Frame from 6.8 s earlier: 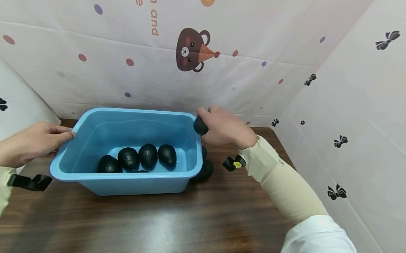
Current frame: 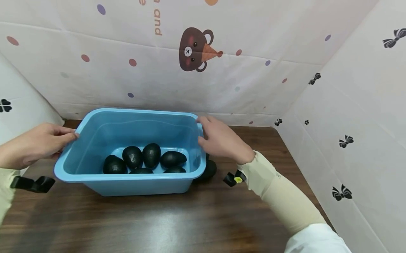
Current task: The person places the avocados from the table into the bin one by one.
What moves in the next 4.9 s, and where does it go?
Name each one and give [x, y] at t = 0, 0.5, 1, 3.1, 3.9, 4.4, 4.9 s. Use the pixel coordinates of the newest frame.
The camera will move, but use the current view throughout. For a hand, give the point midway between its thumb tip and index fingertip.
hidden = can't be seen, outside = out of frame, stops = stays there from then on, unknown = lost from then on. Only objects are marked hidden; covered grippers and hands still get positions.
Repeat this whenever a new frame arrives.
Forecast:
right hand: [197, 131] [203, 162] [198, 173] [212, 168] [217, 161] [218, 159] [219, 156]

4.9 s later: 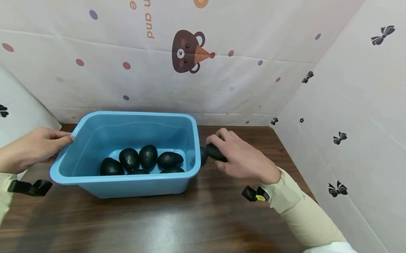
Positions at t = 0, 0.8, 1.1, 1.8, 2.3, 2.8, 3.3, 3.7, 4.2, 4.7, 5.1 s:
dark green avocado: hidden [212, 165] [215, 158] [215, 154] [170, 149] hidden hidden hidden hidden hidden hidden
right hand: [213, 155] [206, 148] [201, 144] [193, 139] [182, 134] [169, 126] [165, 120] [178, 117] [202, 125] [192, 154] [194, 157]

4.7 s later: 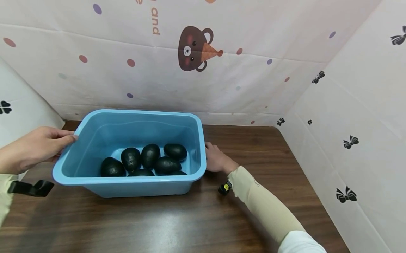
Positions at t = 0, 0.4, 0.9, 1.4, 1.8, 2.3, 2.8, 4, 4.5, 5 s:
right hand: [197, 155] [198, 157] [201, 158] [201, 162] [204, 158] [212, 148] [211, 136] [185, 128] [177, 125] unknown

